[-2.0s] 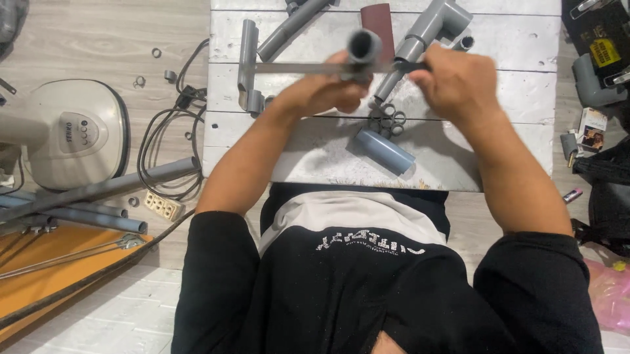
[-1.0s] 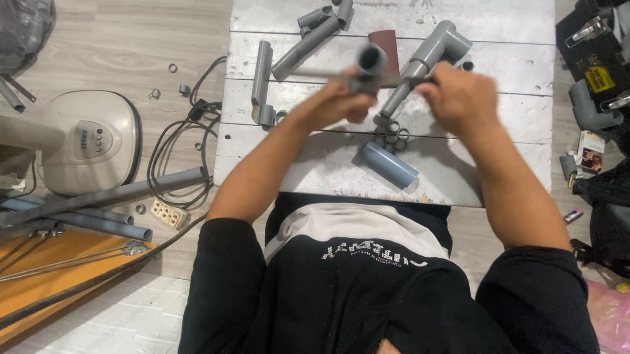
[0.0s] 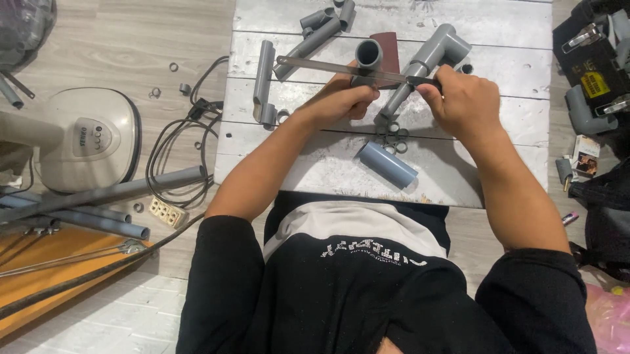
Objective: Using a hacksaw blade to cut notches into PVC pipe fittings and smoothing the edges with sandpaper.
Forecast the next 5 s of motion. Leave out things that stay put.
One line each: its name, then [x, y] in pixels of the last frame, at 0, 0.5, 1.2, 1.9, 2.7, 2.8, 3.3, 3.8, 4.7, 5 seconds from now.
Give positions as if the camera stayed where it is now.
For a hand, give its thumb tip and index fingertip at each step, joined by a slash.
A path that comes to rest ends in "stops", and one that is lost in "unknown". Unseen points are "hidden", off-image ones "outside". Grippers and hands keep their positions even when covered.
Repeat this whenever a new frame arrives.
gray PVC elbow fitting: [367, 61] [392, 83] [361, 57] [354, 50] [365, 54] [367, 56] [370, 59] [370, 65] [376, 67] [369, 66]
hacksaw blade with black handle: [354, 72] [344, 85] [354, 66] [363, 69] [351, 100] [351, 109] [352, 98] [352, 74] [354, 69] [336, 138]
left hand: [372, 94]/[377, 89] [393, 112]/[400, 86] [367, 86]/[373, 54] [364, 76]/[364, 50] [370, 83]/[372, 56] [371, 86]/[371, 57] [372, 89]/[378, 60] [373, 93]/[378, 63] [378, 98]/[382, 73] [377, 94]/[384, 62]
right hand: [417, 84]/[443, 85] [399, 96]/[418, 92] [420, 81]/[440, 87] [431, 86]/[444, 93] [411, 102]/[431, 96] [408, 107]/[431, 97] [415, 103]/[430, 100] [414, 91]/[432, 93] [413, 91]/[439, 93] [405, 131]/[422, 118]

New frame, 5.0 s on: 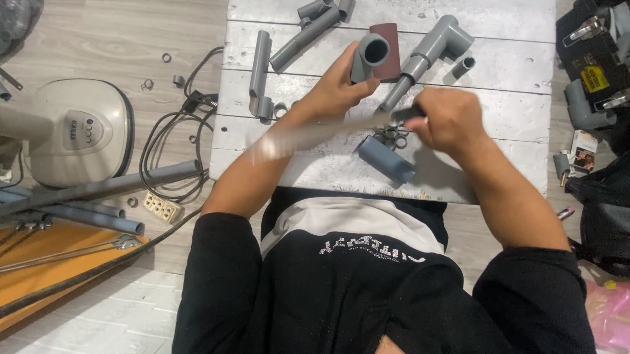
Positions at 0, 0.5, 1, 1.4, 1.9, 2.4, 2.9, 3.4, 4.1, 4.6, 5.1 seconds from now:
gray PVC elbow fitting: [368, 56] [368, 57] [368, 52] [372, 59] [369, 53] [357, 40] [353, 35] [358, 38] stops
hacksaw blade with black handle: [335, 131] [337, 117] [347, 93] [337, 54] [344, 54] [349, 73] [346, 84] [339, 55] [359, 82] [356, 78] [352, 71]
left hand: [376, 85]/[384, 52] [375, 84]/[379, 59] [374, 80]/[377, 48] [374, 86]/[379, 57] [373, 83]/[378, 55] [360, 70]/[363, 36] [356, 66]/[359, 36] [359, 70]/[360, 40] [366, 71]/[370, 35] [368, 72]/[370, 34] [369, 72]/[364, 39]
right hand: [405, 123]/[421, 110] [396, 117]/[417, 105] [399, 104]/[422, 101] [400, 89]/[421, 85] [406, 82]/[429, 79] [409, 86]/[422, 85] [411, 94]/[426, 91] [408, 87]/[419, 83] [415, 95]/[424, 93] [412, 96]/[422, 94] [414, 92]/[427, 92]

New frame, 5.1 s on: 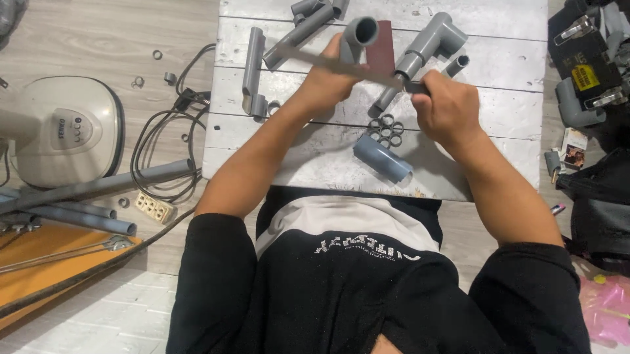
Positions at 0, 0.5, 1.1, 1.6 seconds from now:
hacksaw blade with black handle: [349, 69] [339, 57] [339, 45] [345, 48]
left hand: [366, 71]/[361, 37] [367, 78]/[370, 39] [357, 71]/[361, 34] [362, 80]/[369, 73]
right hand: [411, 91]/[424, 91] [407, 82]/[426, 83] [404, 79]/[423, 79] [407, 75]/[430, 79]

